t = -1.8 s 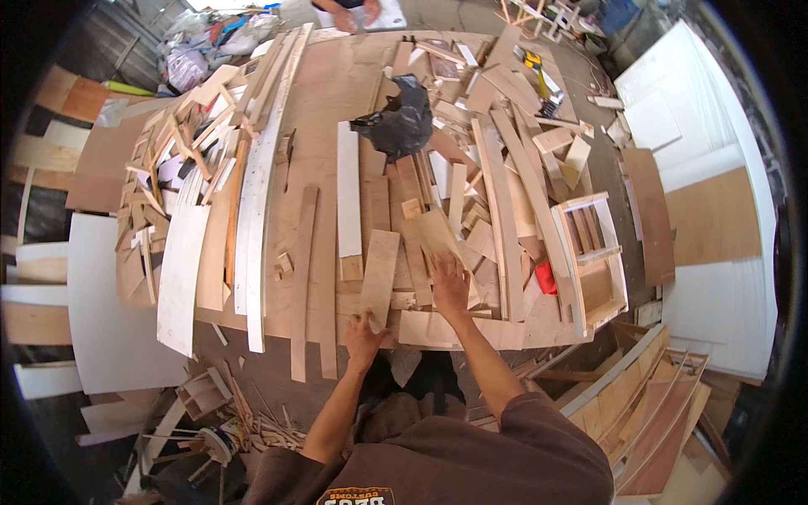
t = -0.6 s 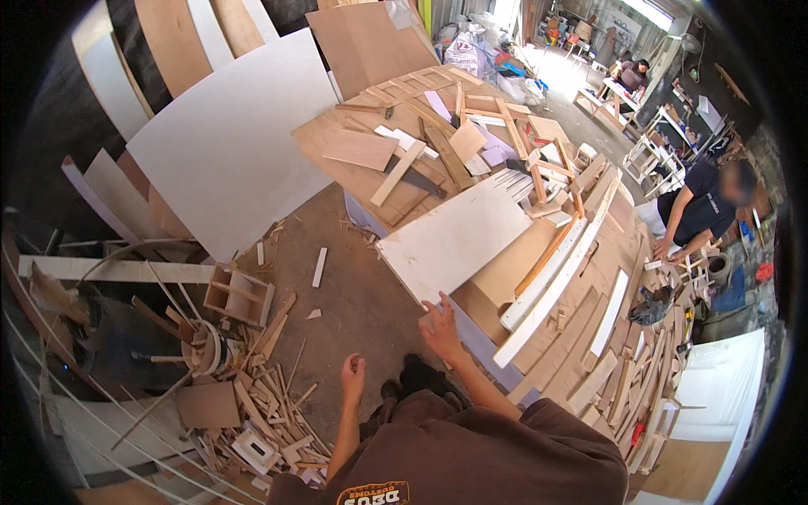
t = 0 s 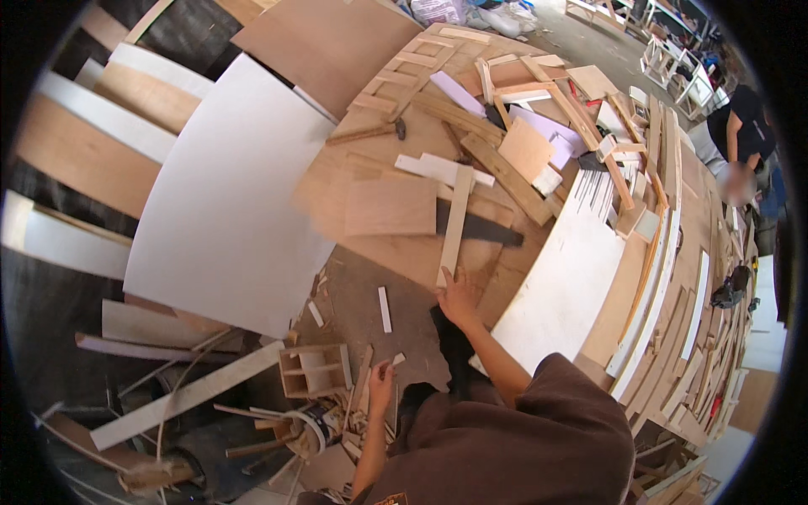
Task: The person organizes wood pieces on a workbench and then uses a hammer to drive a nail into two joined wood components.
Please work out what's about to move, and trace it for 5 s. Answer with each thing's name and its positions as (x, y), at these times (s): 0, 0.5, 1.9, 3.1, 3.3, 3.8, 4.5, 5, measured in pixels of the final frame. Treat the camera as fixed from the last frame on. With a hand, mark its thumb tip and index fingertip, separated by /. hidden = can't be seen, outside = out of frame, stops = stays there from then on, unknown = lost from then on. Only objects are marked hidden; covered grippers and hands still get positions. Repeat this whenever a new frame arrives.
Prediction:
short plywood block: hidden hidden (625, 203) (631, 231) (623, 227) (484, 219) (465, 397) (570, 487)
thin pinkish plywood panel: (391, 207) (388, 205) (376, 186) stops
left hand: (389, 367)/(387, 362) (367, 235)/(370, 241) (413, 228)/(419, 233) (565, 229)/(566, 230) (560, 226)/(558, 229) (483, 199)/(515, 233) (462, 344)/(467, 376) (564, 435)/(565, 427)
right hand: (440, 292)/(445, 270) (445, 268)/(452, 247) (466, 263)/(485, 242) (601, 255)/(607, 259) (598, 270)/(607, 269) (440, 275)/(466, 267) (507, 397)/(526, 390) outside/(563, 501)

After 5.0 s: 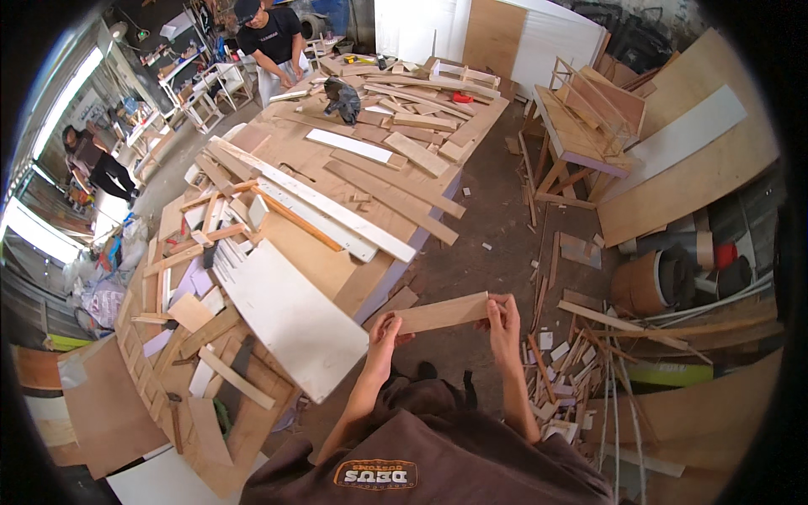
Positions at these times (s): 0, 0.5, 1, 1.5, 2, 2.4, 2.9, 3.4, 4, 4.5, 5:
short plywood block: (439, 313) (441, 212) (428, 180) (444, 166) (447, 200) (436, 212) (457, 223) (394, 357) (268, 439) (229, 428) (219, 457)
long plywood strip: (393, 199) (393, 199) (393, 199) (380, 226) (388, 217) (391, 208) (416, 228) (337, 400) (237, 488) (205, 456) (178, 446)
long plywood strip: (401, 181) (401, 181) (401, 181) (401, 181) (401, 181) (385, 183) (401, 197) (305, 356) (221, 422) (201, 383) (196, 395)
left hand: (397, 318)/(399, 314) (409, 231)/(411, 233) (410, 207)/(414, 214) (449, 259)/(447, 270) (454, 250)/(454, 258) (453, 234)/(453, 243) (462, 265)/(462, 259) (435, 420)/(433, 404) outside/(301, 493) (235, 499)/(243, 492) (187, 490)/(190, 489)
right hand: (490, 301)/(488, 301) (471, 230)/(476, 213) (442, 201)/(435, 183) (454, 187)/(439, 176) (442, 216)/(441, 202) (436, 230)/(441, 217) (454, 242)/(454, 220) (401, 371)/(392, 340) (275, 444)/(272, 419) (239, 432)/(243, 413) (237, 460)/(239, 448)

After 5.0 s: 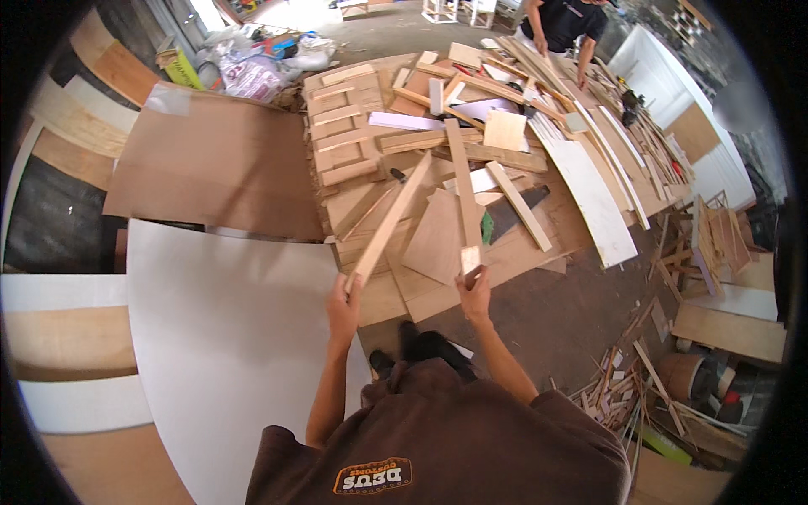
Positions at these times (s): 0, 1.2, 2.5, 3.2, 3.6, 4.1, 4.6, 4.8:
short plywood block: (471, 263) (448, 264) (431, 275) (426, 285) (422, 283) (421, 285) (419, 283) (414, 279)
long plywood strip: (390, 221) (436, 202) (346, 223) (342, 217) (349, 218) (357, 207) stops
left hand: (360, 281)/(354, 284) (442, 265)/(447, 242) (426, 255)/(424, 235) (423, 275)/(417, 265) (423, 272)/(420, 262) (426, 281)/(422, 269) (421, 275)/(418, 267) (414, 269)/(415, 264)
right hand: (457, 281)/(475, 269) (437, 275)/(463, 257) (417, 283)/(439, 266) (412, 289)/(434, 270) (405, 283)/(432, 265) (403, 285)/(431, 269) (402, 281)/(426, 269) (396, 276)/(420, 265)

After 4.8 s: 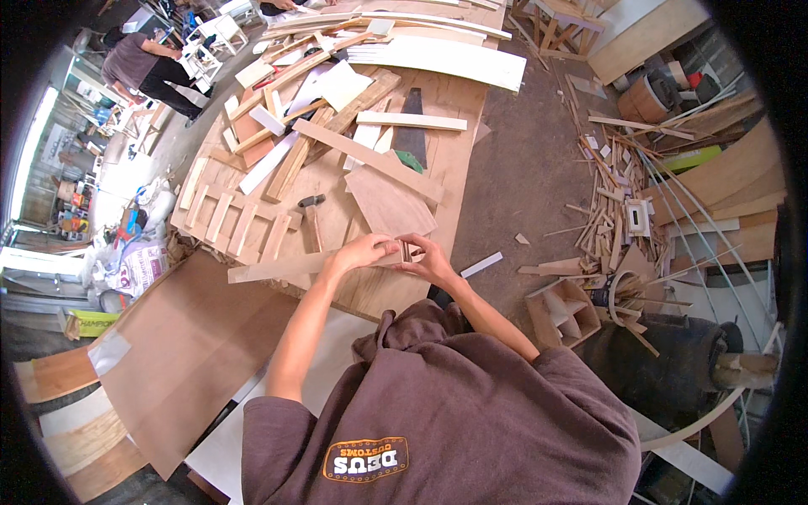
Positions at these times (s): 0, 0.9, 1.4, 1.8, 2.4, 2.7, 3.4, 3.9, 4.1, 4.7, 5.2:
short plywood block: (408, 254) (394, 254) (403, 249) (419, 246) (426, 247) (427, 245) (421, 247) (431, 247) (434, 246) (418, 246) (406, 244)
long plywood strip: (313, 263) (306, 268) (307, 261) (316, 248) (324, 243) (332, 245) (309, 239) (316, 223) (323, 225) (306, 235) (295, 247)
left hand: (400, 247)/(395, 243) (384, 249)/(383, 247) (395, 245)/(390, 242) (410, 241)/(405, 237) (422, 241)/(409, 236) (405, 243)/(387, 238) (398, 243)/(376, 232) (411, 238)/(387, 227) (416, 238)/(393, 229) (396, 241)/(376, 231) (387, 246)/(365, 234)
right hand: (395, 267)/(400, 240) (385, 269)/(387, 241) (394, 265)/(396, 234) (408, 260)/(410, 233) (420, 261)/(426, 239) (418, 258)/(425, 232) (412, 260)/(422, 233) (424, 255)/(435, 230) (429, 255)/(440, 230) (412, 261)/(420, 232) (402, 261)/(409, 232)

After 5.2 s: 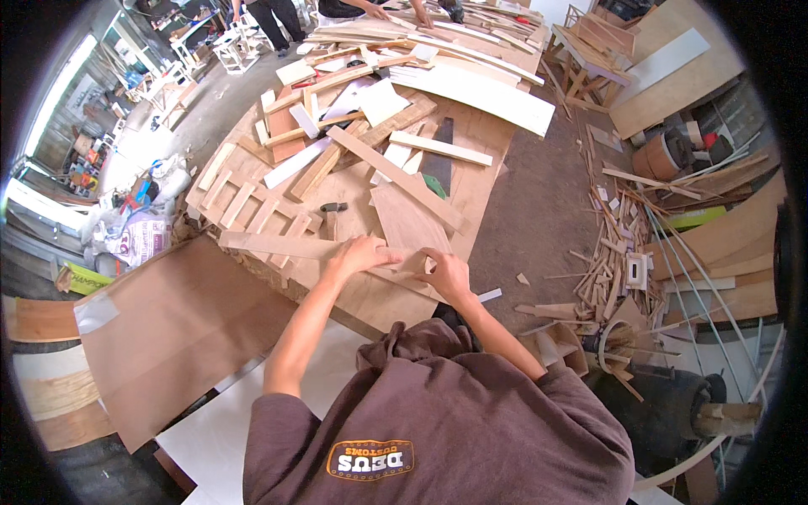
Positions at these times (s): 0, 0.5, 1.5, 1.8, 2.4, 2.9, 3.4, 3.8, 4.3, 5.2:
short plywood block: (420, 264) (428, 267) (445, 251) (444, 213) (422, 173) hidden hidden hidden hidden hidden
long plywood strip: (313, 249) (328, 265) (371, 303) (372, 293) (356, 252) (355, 245) (355, 257) (356, 260) (354, 255) (356, 271)
small black plastic bag: hidden hidden hidden hidden (339, 132) (339, 132) (336, 126) (348, 129) (342, 133) (319, 162)
left hand: (403, 262)/(381, 248) (408, 266)/(387, 255) (392, 246)/(388, 254) (379, 234)/(373, 245) (352, 213)/(343, 222) (360, 211)/(348, 204) (361, 212)/(350, 208) (358, 211)/(348, 208) (357, 208)/(346, 206) (363, 214)/(347, 205)
right hand: (414, 280)/(424, 253) (422, 281)/(429, 252) (444, 245)/(462, 222) (435, 209)/(449, 186) (419, 181)/(415, 168) (349, 138)/(343, 131) (356, 126)/(348, 120) (371, 145)/(362, 137) (352, 154)/(344, 147) (336, 163)/(325, 150)

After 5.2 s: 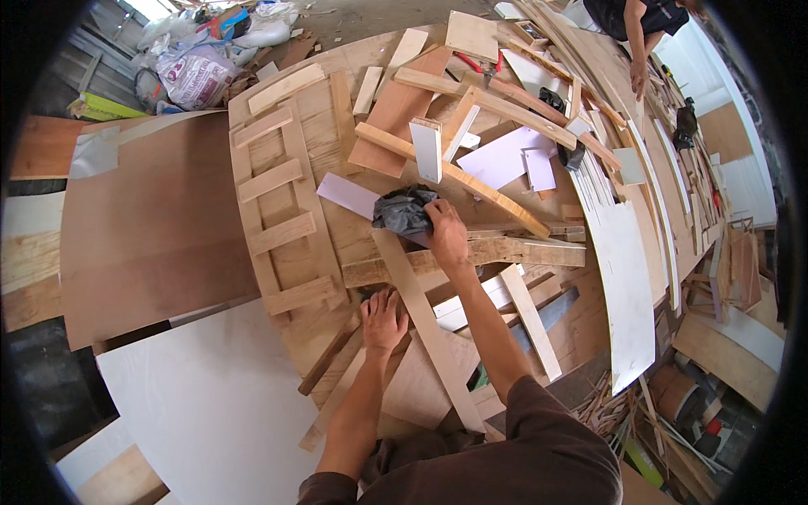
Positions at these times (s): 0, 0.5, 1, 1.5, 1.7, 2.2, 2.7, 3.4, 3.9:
long plywood strip: (346, 381) (345, 382) (342, 384) (346, 383) (356, 367) (347, 366) (372, 417) (392, 422) (392, 418)
small black plastic bag: (405, 212) (400, 218) (388, 224) (403, 240) (449, 274) (499, 352) (498, 360) (496, 350) (486, 345)
left hand: (404, 313)/(395, 291) (404, 314)/(394, 293) (404, 313)/(395, 292) (402, 314)/(392, 292) (405, 310)/(395, 287) (393, 333)/(383, 306) (447, 400)/(451, 374) (465, 408)/(470, 386) (464, 397)/(465, 378)
right hand: (423, 235)/(423, 210) (401, 240)/(414, 204) (412, 222)/(401, 184) (442, 244)/(440, 227) (485, 287)/(486, 271) (513, 370)/(530, 362) (483, 396)/(494, 378) (524, 350)/(531, 339) (494, 353)/(503, 328)

